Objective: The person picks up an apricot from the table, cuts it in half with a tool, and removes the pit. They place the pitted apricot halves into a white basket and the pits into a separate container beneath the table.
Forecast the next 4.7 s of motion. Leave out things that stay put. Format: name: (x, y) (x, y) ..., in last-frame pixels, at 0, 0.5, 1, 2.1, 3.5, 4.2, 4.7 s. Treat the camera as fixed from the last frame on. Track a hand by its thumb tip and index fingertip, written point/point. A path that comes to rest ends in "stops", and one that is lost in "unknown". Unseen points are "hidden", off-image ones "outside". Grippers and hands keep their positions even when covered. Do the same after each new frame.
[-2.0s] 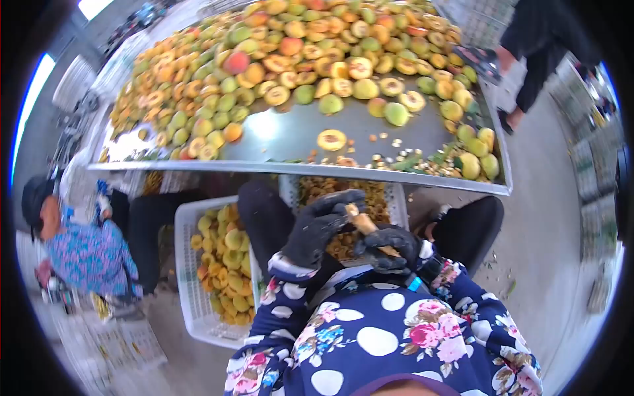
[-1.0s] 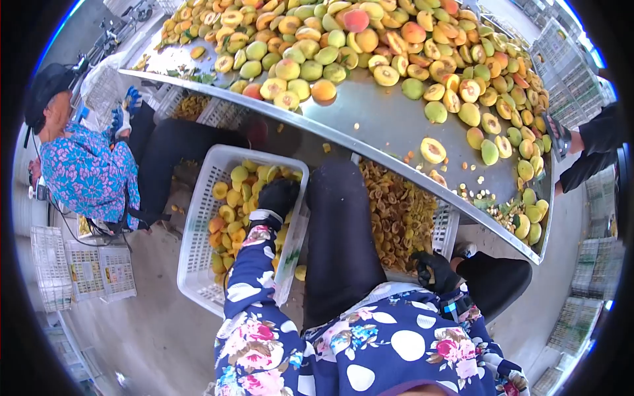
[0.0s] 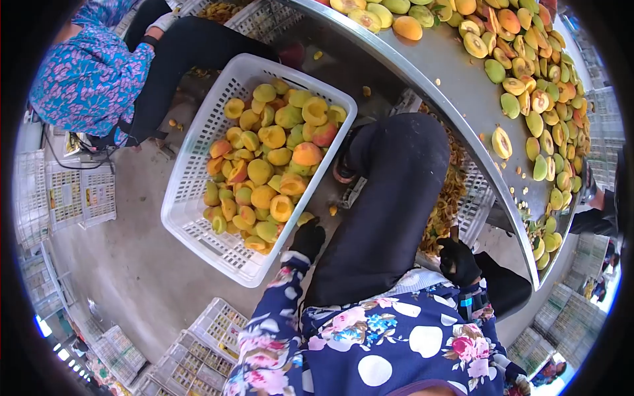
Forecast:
wooden-handled pitting knife: (455, 236) (453, 241) hidden hidden (524, 247) (506, 240) (520, 251)
yellow-orange apricot half: (501, 143) (501, 143) (501, 143) (506, 148) (534, 241) (534, 238) (532, 234)
left hand: (320, 232)/(320, 220) (300, 189)/(296, 177) (317, 230)/(315, 219) (502, 157)/(499, 142) (542, 220)/(543, 212) (537, 235)/(535, 227) (536, 224)/(536, 210)
right hand: (442, 254)/(440, 243) (441, 264)/(439, 254) (439, 252)/(434, 249) (491, 276)/(480, 271) (512, 266)/(519, 251) (495, 267)/(502, 249) (513, 271)/(506, 265)

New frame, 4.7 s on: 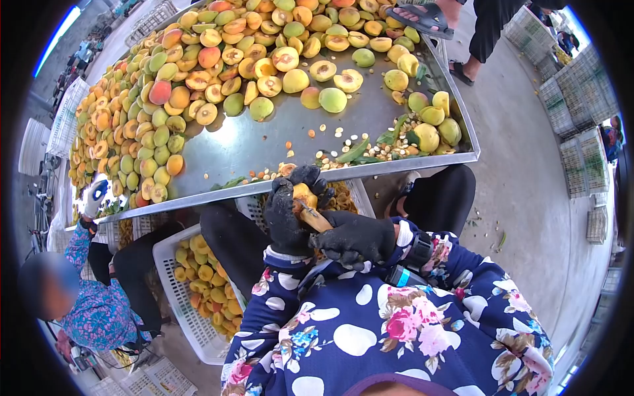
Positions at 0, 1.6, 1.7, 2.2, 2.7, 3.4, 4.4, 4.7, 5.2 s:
wooden-handled pitting knife: (313, 218) (340, 216) (332, 204) (321, 180) (316, 185) (304, 192) (295, 202) (293, 204) (291, 207)
pale yellow apricot half: (206, 114) (222, 121) (225, 130) (292, 174) (297, 180) (290, 183) (286, 193) (282, 194) (281, 198)
left hand: (292, 191)/(299, 170) (218, 116)/(223, 110) (220, 115)/(232, 110) (268, 156)/(297, 138) (270, 164)/(294, 142) (268, 170)/(288, 153) (293, 188)/(292, 177) (273, 183)/(284, 170) (274, 187)/(283, 172)
right hand: (317, 242)/(314, 240) (344, 225)/(345, 219) (341, 219)/(338, 212) (322, 211)/(317, 190) (315, 213)/(317, 187) (310, 220)/(309, 195) (311, 219)/(310, 206) (303, 224)/(301, 210) (300, 232)/(300, 228)

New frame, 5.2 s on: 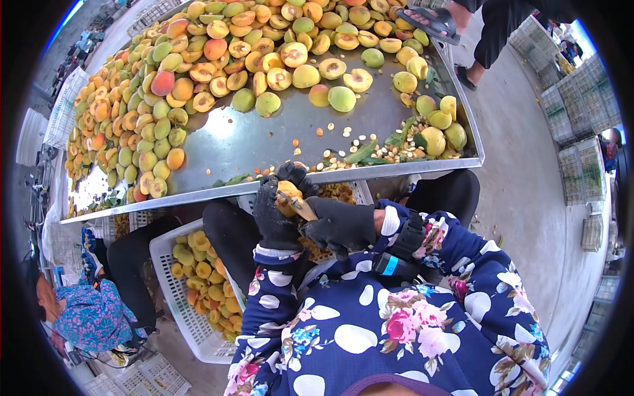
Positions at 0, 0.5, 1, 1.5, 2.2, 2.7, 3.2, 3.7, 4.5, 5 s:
wooden-handled pitting knife: (300, 207) (300, 210) (304, 217) (304, 219) (313, 226) (347, 225) (351, 218) (346, 189) (328, 204) (320, 212)
green-skinned apricot half: (267, 104) (267, 104) (267, 104) (267, 104) (267, 104) (267, 104) (280, 99) (295, 171) (311, 197) (306, 195)
left hand: (281, 185)/(290, 170) (288, 193)/(289, 180) (292, 196)/(293, 185) (266, 192)/(287, 170) (268, 191)/(287, 172) (177, 228)/(172, 219) (286, 107)/(284, 99) (276, 141)/(311, 136) (287, 176)/(315, 160) (297, 186)/(306, 174)
right hand: (309, 233)/(309, 228) (308, 236)/(307, 234) (315, 241)/(313, 236) (308, 233)/(303, 239) (323, 253)/(311, 243) (348, 239)/(352, 233) (351, 229)/(353, 221) (349, 217)/(344, 203) (332, 234)/(331, 208) (331, 239)/(329, 218)

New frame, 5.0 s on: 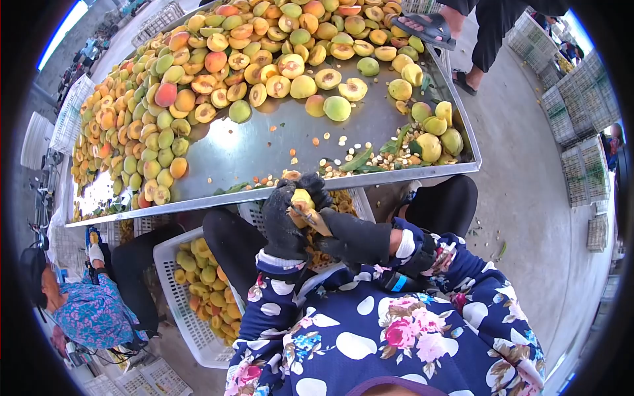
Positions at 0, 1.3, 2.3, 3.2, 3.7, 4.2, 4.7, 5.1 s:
wooden-handled pitting knife: (313, 219) (334, 226) hidden (340, 205) (332, 211) (320, 216) (311, 220) (313, 228)
green-skinned apricot half: (301, 203) (218, 230) hidden hidden hidden hidden hidden hidden
orange apricot half: (258, 95) (258, 95) (277, 100) (311, 198) (309, 209) (305, 212) (300, 209) (302, 215)
yellow apricot half with reddish centre: (277, 86) (277, 86) (272, 75) (243, 119) stops
left hand: (292, 194)/(301, 182) (208, 219)/(212, 207) (281, 103)/(274, 92) (292, 182)/(314, 160) (282, 189)/(308, 167) (284, 194)/(305, 177) (285, 198)/(296, 181) (302, 211)/(308, 198)
right hand: (323, 245)/(322, 225) (342, 248)/(339, 242) (351, 248)/(347, 239) (337, 234)/(330, 208) (330, 242)/(328, 215) (319, 243)/(318, 218) (313, 247)/(312, 224) (322, 253)/(323, 235)

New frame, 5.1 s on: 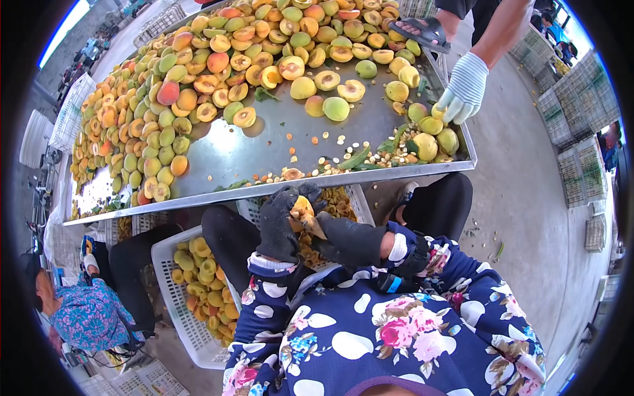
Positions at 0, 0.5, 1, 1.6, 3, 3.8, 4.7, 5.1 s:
wooden-handled pitting knife: (312, 223) (311, 226) (306, 224) (304, 228) hidden (339, 219) (323, 203) (320, 208)
yellow apricot half with reddish centre: (244, 117) (244, 117) (244, 117) (244, 117) (244, 117) (266, 117) (289, 199) (294, 205)
left hand: (301, 206)/(307, 194) (306, 209)/(313, 198) (293, 201)/(303, 188) (296, 201)/(309, 197) (170, 255)/(172, 251) (265, 120)/(265, 109) (264, 181)/(289, 163) (267, 190)/(289, 171)
right hand: (321, 247)/(322, 230) (323, 248)/(322, 233) (306, 245)/(306, 245) (309, 254)/(305, 252) (357, 254)/(353, 243) (347, 232)/(342, 214) (328, 230)/(323, 217) (326, 236)/(325, 217)

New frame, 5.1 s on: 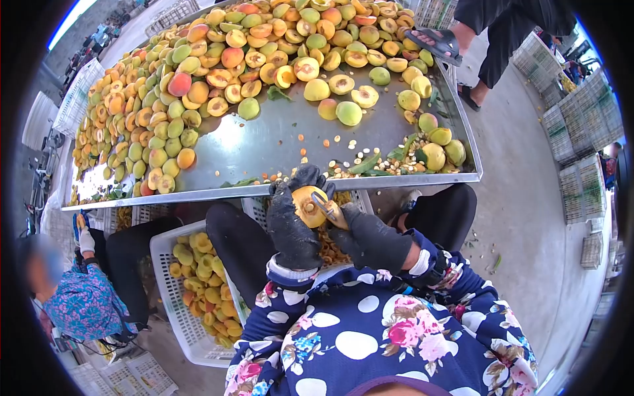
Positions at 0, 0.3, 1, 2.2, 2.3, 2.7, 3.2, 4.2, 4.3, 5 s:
wooden-handled pitting knife: (331, 211) (324, 218) (322, 227) (314, 227) (316, 227) (312, 226) (317, 214) (333, 237) (337, 238) (342, 225)
yellow apricot half with reddish centre: (309, 206) (310, 208) (309, 215) (303, 213) (304, 213) (300, 211) (245, 222) hidden hidden hidden
left hand: (281, 189)/(303, 171) (300, 195)/(300, 181) (310, 209)/(303, 193) (301, 204)/(303, 191) (295, 202)/(305, 188) (289, 199)/(299, 184) (224, 207)/(240, 189) (176, 244)/(177, 242) (174, 211)/(175, 208) (214, 110)/(224, 107)
right hand: (335, 239)/(336, 220) (330, 243)/(333, 225) (329, 249)/(329, 231) (311, 244)/(311, 245) (313, 242)/(314, 247) (314, 247)/(313, 236) (315, 232)/(320, 219) (335, 248)/(335, 233) (336, 248)/(336, 233) (342, 233)/(342, 224)

